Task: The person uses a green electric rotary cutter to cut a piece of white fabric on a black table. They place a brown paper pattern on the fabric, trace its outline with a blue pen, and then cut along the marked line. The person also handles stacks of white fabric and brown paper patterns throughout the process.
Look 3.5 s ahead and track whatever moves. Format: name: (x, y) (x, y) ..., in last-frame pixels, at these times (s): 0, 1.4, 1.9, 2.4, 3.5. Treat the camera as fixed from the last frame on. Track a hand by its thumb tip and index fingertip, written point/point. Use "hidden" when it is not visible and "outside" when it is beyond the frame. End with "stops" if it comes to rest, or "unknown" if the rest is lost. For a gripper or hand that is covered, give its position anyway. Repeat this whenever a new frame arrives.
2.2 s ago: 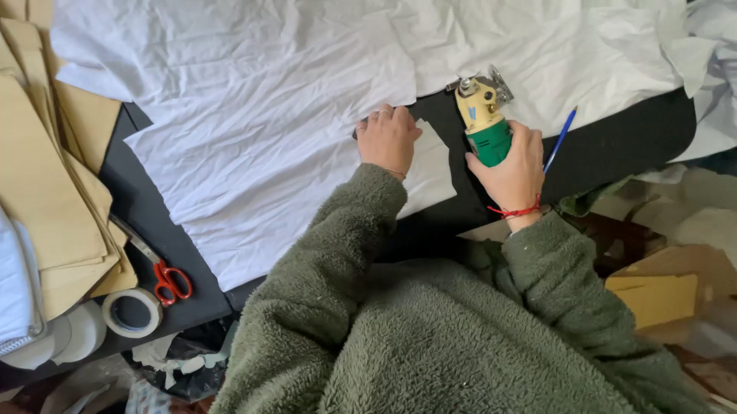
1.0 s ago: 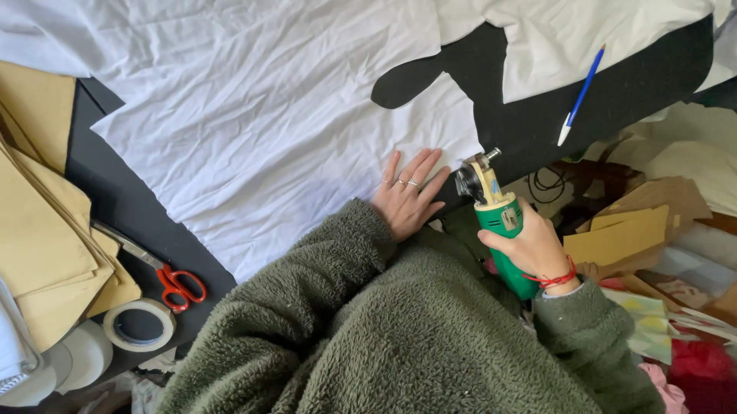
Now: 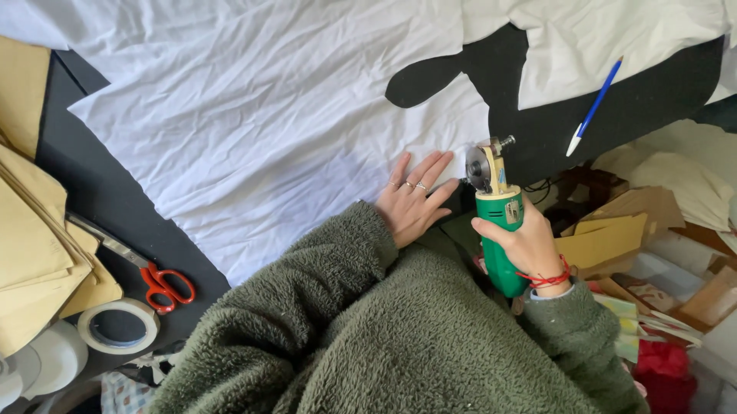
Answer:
green electric rotary cutter: (499, 210) (490, 176) (498, 163) (571, 90) (581, 2)
cut white fabric garment piece: (276, 138) (276, 138) (276, 138) (276, 138) (346, 110)
left hand: (447, 213)/(453, 178) (442, 136)/(461, 111) (445, 136)/(461, 110) (465, 193)/(469, 155) (133, 99)/(71, 74)
right hand: (478, 222)/(492, 200) (472, 170)/(478, 170) (483, 158)/(488, 157) (533, 106)/(585, 87) outside

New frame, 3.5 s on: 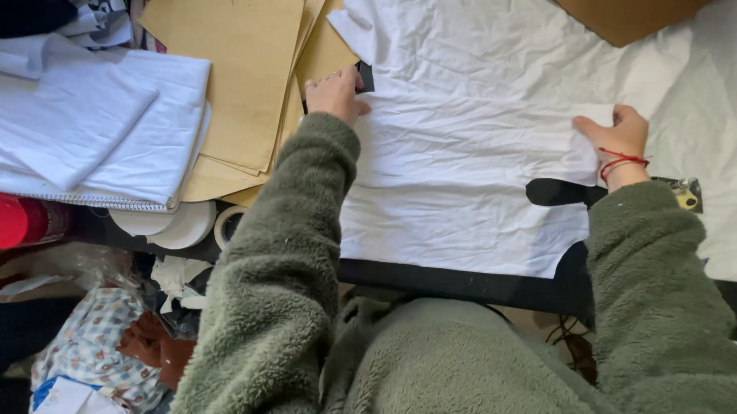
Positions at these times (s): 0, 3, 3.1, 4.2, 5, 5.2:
blue pen: hidden hidden (586, 172) (440, 223) (403, 276) (386, 272)
roll of masking tape: (230, 227) (241, 233) (234, 231) (386, 268) (357, 241) (355, 242)
cut white fabric garment piece: (466, 184) (314, 241) stops
left hand: (365, 101)/(352, 74) (250, 260)/(238, 260) (243, 258)/(229, 259) (362, 290)/(361, 281) (341, 266)/(338, 261) (343, 265)/(338, 261)

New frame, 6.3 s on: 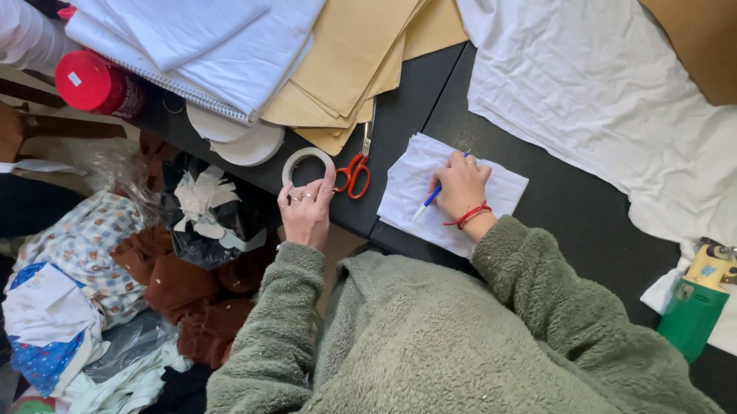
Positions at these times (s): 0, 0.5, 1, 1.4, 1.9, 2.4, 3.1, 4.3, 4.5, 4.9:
green electric rotary cutter: (700, 301) (700, 301) (700, 301) (700, 301) (708, 331) (714, 322) (706, 324) (646, 314) (619, 302) (642, 322)
blue pen: (433, 195) (528, 206) (493, 252) (526, 234) (563, 284) stops
cut white fabric garment piece: (449, 193) (444, 199) (431, 190) (229, 30) (233, 13) stops
thin white fabric scrap strip: hidden hidden hidden hidden hidden hidden (579, 197) (421, 189) (264, 234) hidden
left hand: (330, 191)/(333, 166) (420, 212)/(425, 185) (432, 218)/(443, 176) (163, 47)/(173, 1) (492, 156)/(497, 149) (639, 231)/(652, 214) (639, 251)/(634, 228) (399, 207)/(395, 209) (241, 254)/(226, 237) (214, 191)/(192, 162)
right hand: (434, 193)/(435, 191) (512, 200)/(527, 217) (462, 216)/(461, 207) (546, 240)/(544, 233) (639, 316)/(695, 330) (661, 323)/(708, 334) (664, 319)/(669, 314) (619, 313)/(638, 308) (592, 305)/(624, 305) (608, 322)/(654, 334)

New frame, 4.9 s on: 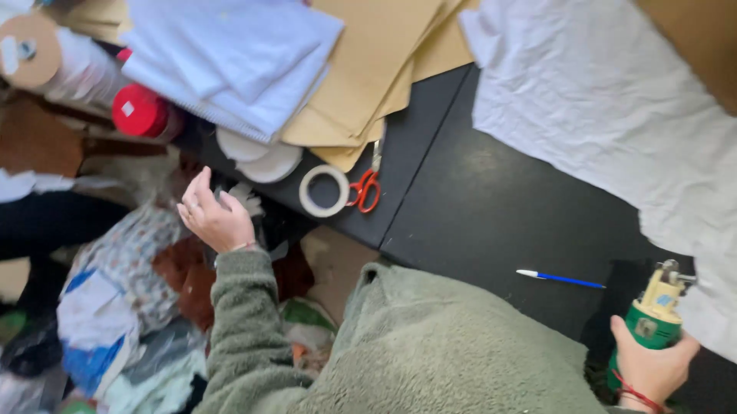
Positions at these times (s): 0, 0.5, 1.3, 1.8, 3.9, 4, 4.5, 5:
green electric rotary cutter: (653, 324) (659, 321) (637, 344) stops
brown paper sleeve pattern: (697, 40) (697, 40) outside (356, 20) stops
large white fabric sheet: (628, 127) (628, 127) (628, 127) (724, 157) (707, 213) (719, 225) (664, 225) (633, 225)
left hand: (223, 191)/(204, 167) (557, 31)/(553, 24) outside (416, 131)/(422, 129) (561, 52)/(563, 42) (527, 82)/(526, 69) (487, 181)/(468, 162) (457, 204)/(441, 198)
right hand: (618, 325)/(669, 338) (614, 320)/(661, 337) (684, 298)/(665, 280) (711, 284)/(687, 275) unknown

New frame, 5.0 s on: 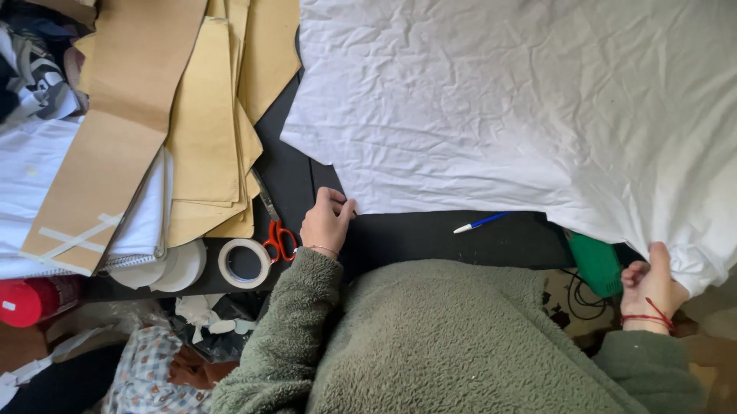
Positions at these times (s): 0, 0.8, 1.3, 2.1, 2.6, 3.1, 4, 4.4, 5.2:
green electric rotary cutter: (592, 260) (541, 260) (473, 261) stops
brown paper sleeve pattern: (124, 115) (124, 115) (137, 98) (463, 143) (476, 142) (472, 138) (505, 148) (536, 92) (512, 112)
large white fabric sheet: (518, 115) (500, 86) stops
left hand: (352, 199)/(338, 201) (232, 167)/(225, 166) (154, 133)/(143, 104) (439, 202)/(449, 192) (336, 191)/(320, 174) (323, 207)/(304, 187) (388, 204)/(405, 182) (380, 186)/(396, 126) (354, 153)/(338, 150)
right hand: (651, 245)/(650, 249) (560, 279)/(563, 253) (495, 282)/(483, 244) (540, 236)/(543, 231) (604, 157)/(616, 146) (589, 143)/(602, 130) (623, 171)/(528, 161) outside/(728, 134) (623, 190)/(659, 184)

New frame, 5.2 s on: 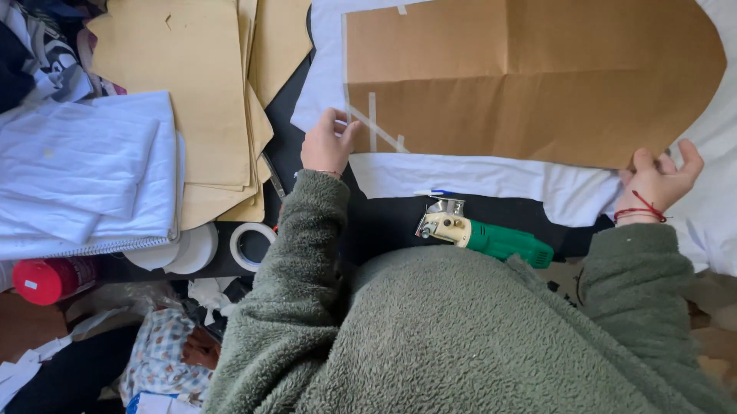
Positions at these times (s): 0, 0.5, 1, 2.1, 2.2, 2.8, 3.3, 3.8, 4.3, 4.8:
blue pen: (438, 192) (438, 192) (438, 192) (442, 179) (440, 184) (652, 177) (685, 227) (735, 147) (713, 143) (704, 147)
brown paper sleeve pattern: (524, 78) (525, 87) (520, 90) (521, 84) (521, 84) (521, 84) (521, 84) (528, 102) (521, 107) (518, 108)
large white fabric sheet: (570, 186) (570, 186) (570, 186) (682, 169) (677, 172) outside (725, 154) (577, 207) stops
left hand: (359, 127)/(342, 125) (361, 132)/(345, 142) (357, 134)/(341, 142) (394, 182)/(388, 174) (394, 175)/(389, 171) (393, 176)/(397, 172) (392, 182)/(390, 178) (348, 112)/(337, 108) (367, 115)/(348, 116) (364, 112)/(352, 114)
right hand: (640, 158)/(679, 151) (632, 170)/(671, 155) (637, 170)/(675, 154) (459, 191)/(461, 180) (459, 189)/(463, 177) (646, 190)/(668, 190) (681, 228)/(690, 234) (697, 151)/(701, 140) (676, 145)/(674, 146) (670, 151)/(679, 156)

